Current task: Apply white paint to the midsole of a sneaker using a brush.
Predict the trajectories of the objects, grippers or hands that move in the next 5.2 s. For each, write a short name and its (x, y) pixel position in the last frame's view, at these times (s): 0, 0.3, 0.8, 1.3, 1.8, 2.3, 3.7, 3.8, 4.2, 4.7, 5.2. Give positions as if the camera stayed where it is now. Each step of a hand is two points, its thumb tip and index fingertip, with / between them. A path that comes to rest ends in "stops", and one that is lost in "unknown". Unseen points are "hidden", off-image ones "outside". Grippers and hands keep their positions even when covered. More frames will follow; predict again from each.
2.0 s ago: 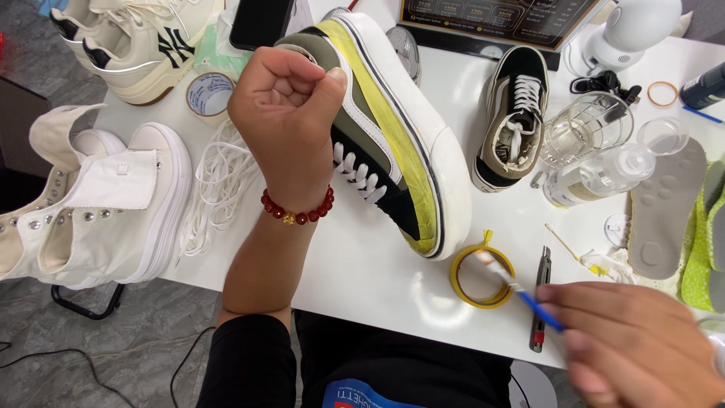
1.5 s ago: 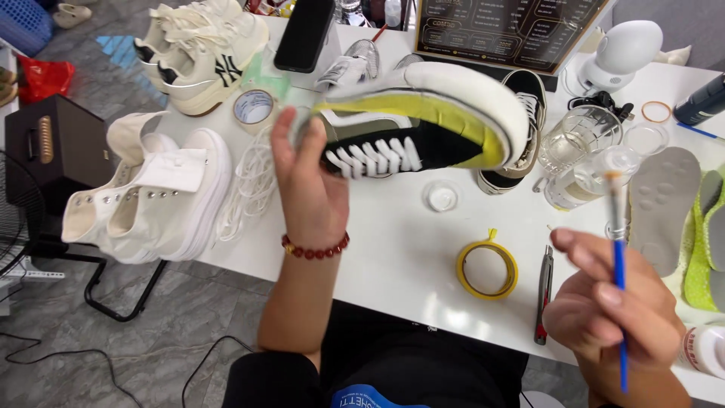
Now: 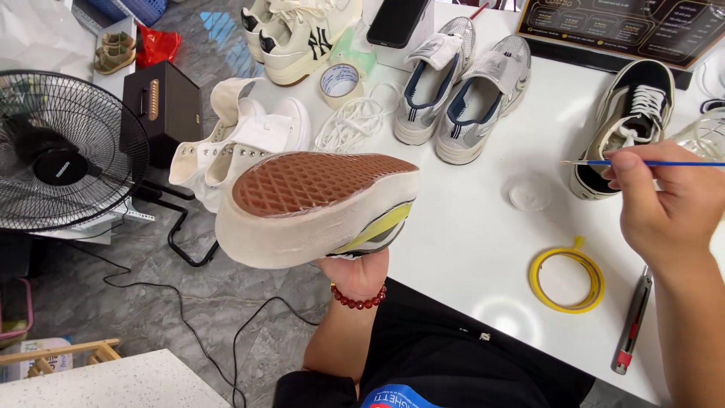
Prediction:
black and olive sneaker with yellow masking tape: (317, 206) (322, 201) (339, 142) (374, 151) (383, 180) (412, 212) (428, 262) stops
blue-handled paintbrush: (657, 163) (636, 147) (554, 167) (547, 168) (554, 164) (665, 192) (670, 363) (667, 365) (678, 373) (681, 370) (687, 375)
left hand: (311, 227)/(331, 195) (312, 228)/(323, 199) (339, 159)/(358, 130) (345, 169)/(362, 133) (355, 212)/(315, 146) (367, 243)/(339, 207) (379, 277)/(358, 254) (378, 277)/(358, 254) (380, 277)/(359, 255) (386, 290)/(359, 268) (390, 291)/(366, 271)
right hand: (630, 152)/(619, 160) (609, 143)/(605, 152) (539, 170)/(550, 173) (531, 171)/(537, 173) (533, 168)/(540, 170) (669, 189)/(657, 198) (683, 366)/(664, 345) (667, 362)/(654, 344) (717, 384)/(692, 363) (715, 379)/(692, 360) outside/(700, 372)

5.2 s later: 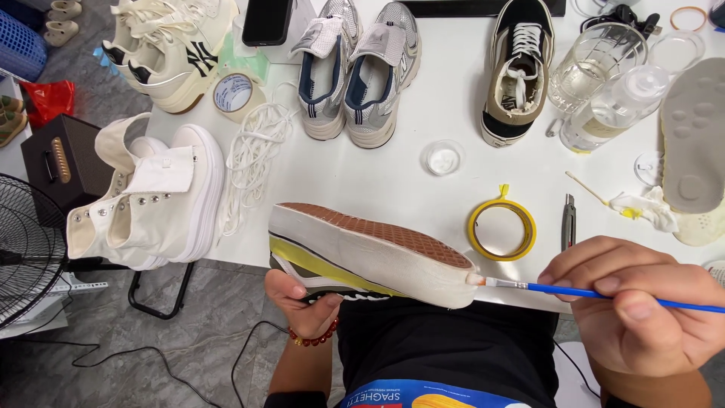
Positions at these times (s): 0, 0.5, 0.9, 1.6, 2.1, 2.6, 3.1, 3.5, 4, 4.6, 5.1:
black and olive sneaker with yellow masking tape: (365, 256) (366, 253) (363, 253) (358, 252) (357, 251) (365, 245) (366, 240) (359, 246) (355, 246) (359, 250) (367, 246)
blue-handled paintbrush: (598, 295) (601, 289) (608, 296) (603, 312) (603, 312) (592, 295) (584, 294) (585, 302) (587, 290) (591, 241) (585, 232)
left hand: (336, 297)/(304, 287) (331, 292)/(296, 282) (327, 287)/(292, 275) (315, 282)/(285, 269) (317, 281)/(285, 265) (324, 279)/(295, 264) (330, 282)/(298, 270) (328, 291)/(290, 286) (326, 295)/(289, 289) (324, 297)/(288, 289) (328, 291)/(297, 277)
right hand: (631, 298)/(608, 288) (634, 292)/(612, 281) (631, 301)/(609, 289) (600, 310)/(584, 294) (635, 330)/(614, 296) (613, 299)/(598, 279) (630, 309)/(608, 283) (629, 325)/(608, 295) (649, 313)/(622, 279) (657, 236)/(618, 238) (634, 219)/(610, 217)

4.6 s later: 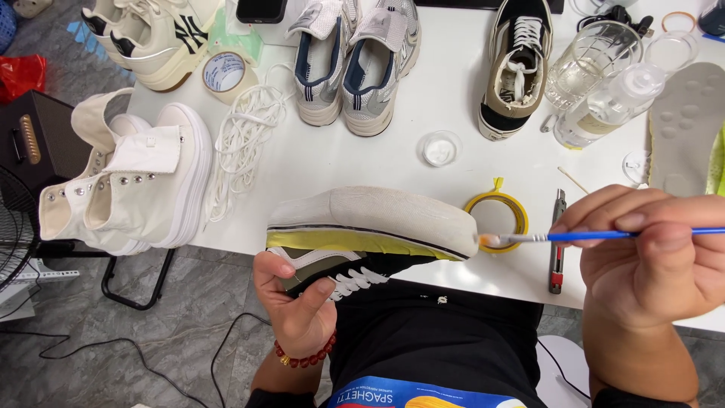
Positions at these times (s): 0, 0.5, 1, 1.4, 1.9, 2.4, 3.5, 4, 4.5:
black and olive sneaker with yellow masking tape: (365, 236) (372, 232) (380, 241) (377, 244) (379, 245) (387, 247) (392, 256) (394, 258) (394, 269)
blue-handled paintbrush: (606, 235) (603, 225) (604, 211) (600, 232) (583, 195) (561, 143) (582, 184) (584, 193) (568, 136)
left hand: (327, 283)/(291, 273) (331, 277)/(299, 262) (340, 287)/(307, 267) (342, 294)/(309, 276) (348, 295)/(316, 278) (360, 299)/(328, 281) (375, 311)/(342, 296) (376, 312)/(343, 296) (382, 321)/(349, 312)
right hand: (677, 232)/(632, 233) (657, 213)/(627, 212) (669, 197)/(638, 198) (679, 197)/(633, 204) (624, 157)/(602, 174) (558, 138)/(555, 155) (561, 183)/(567, 196) (537, 206)/(555, 213) (513, 171)/(519, 182)

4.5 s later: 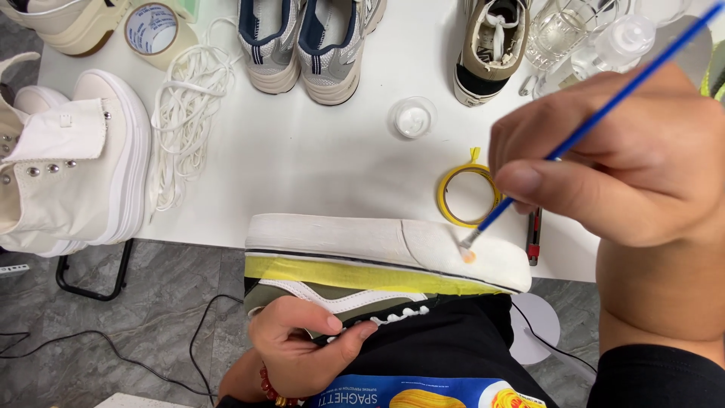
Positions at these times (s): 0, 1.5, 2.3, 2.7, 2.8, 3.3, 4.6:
black and olive sneaker with yellow masking tape: (379, 269) (381, 265) (382, 261) (349, 215) (328, 204) (306, 193) (328, 231)
blue-handled paintbrush: (592, 125) (614, 236) (574, 211) (596, 77) (570, 83) (449, 71) (585, 254)
left hand: (369, 326)/(332, 323) (377, 321)/(346, 316) (370, 315)/(336, 311) (308, 264)/(271, 239) (285, 266)/(250, 244) (256, 291)/(240, 255) (275, 276)/(245, 278)
right hand: (520, 168)/(528, 181) (578, 240)/(592, 241) (582, 191)/(577, 196) (610, 67)/(596, 83) (552, 76)/(547, 86) (428, 77)/(441, 79) (642, 263)/(604, 240)

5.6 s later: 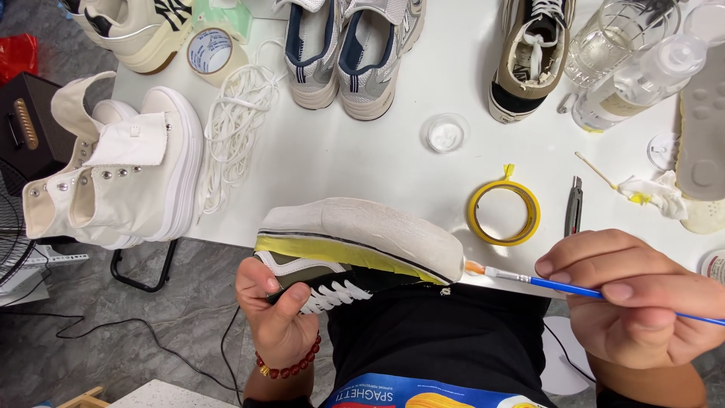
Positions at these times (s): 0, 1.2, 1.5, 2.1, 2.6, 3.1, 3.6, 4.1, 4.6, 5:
black and olive sneaker with yellow masking tape: (353, 249) (356, 261) (356, 268) (355, 259) (353, 240) (354, 229) (354, 229) (358, 230) (352, 220) (339, 212)
blue-handled paintbrush: (598, 295) (600, 318) (622, 344) (615, 359) (588, 340) (598, 344) (567, 334) (600, 317) (559, 328) (522, 304)
left hand: (300, 288)/(272, 286) (292, 285)/(273, 282) (292, 290)/(273, 285) (289, 281)/(271, 277) (288, 266)/(273, 266) (290, 258)/(279, 258) (289, 260)/(279, 260) (289, 263)/(277, 266) (282, 255)/(273, 255) (274, 252)/(268, 255)
right hand: (650, 318)/(617, 283) (621, 337)/(581, 297) (648, 360)/(606, 322) (624, 374)/(590, 336) (590, 352)/(558, 311) (623, 371)/(593, 310) (574, 344)/(545, 303) (620, 325)/(576, 283) (555, 326)/(534, 288) (515, 300)/(498, 272)

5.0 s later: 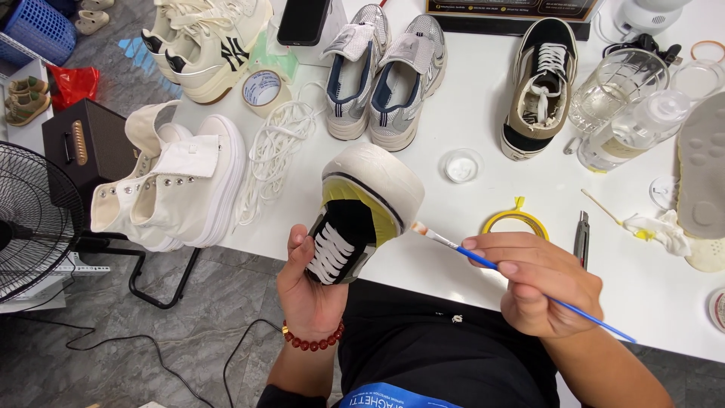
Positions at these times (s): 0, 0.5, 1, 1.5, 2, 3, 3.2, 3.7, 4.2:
black and olive sneaker with yellow masking tape: (365, 212) (366, 207) (363, 205) (371, 199) (372, 222) (381, 247) (381, 244) (386, 249) (382, 237)
blue-handled paintbrush: (524, 284) (516, 283) (541, 278) (569, 256) (592, 261) (568, 278) (575, 288) (579, 285) (588, 292)
left hand: (305, 240)/(300, 243) (306, 238)/(303, 241) (304, 238)/(300, 244) (313, 251)/(299, 248) (348, 344)/(318, 308) (360, 372)/(336, 321) (358, 371)/(336, 326) (340, 341)/(359, 354) (348, 362)/(321, 316)
right hand: (518, 279)/(504, 258) (513, 281)/(500, 257) (541, 279)/(527, 254) (573, 261)/(566, 235) (621, 290)/(625, 252) (563, 288)/(592, 268) (579, 301)/(606, 280) (575, 297)/(603, 282) (582, 291)/(602, 270)

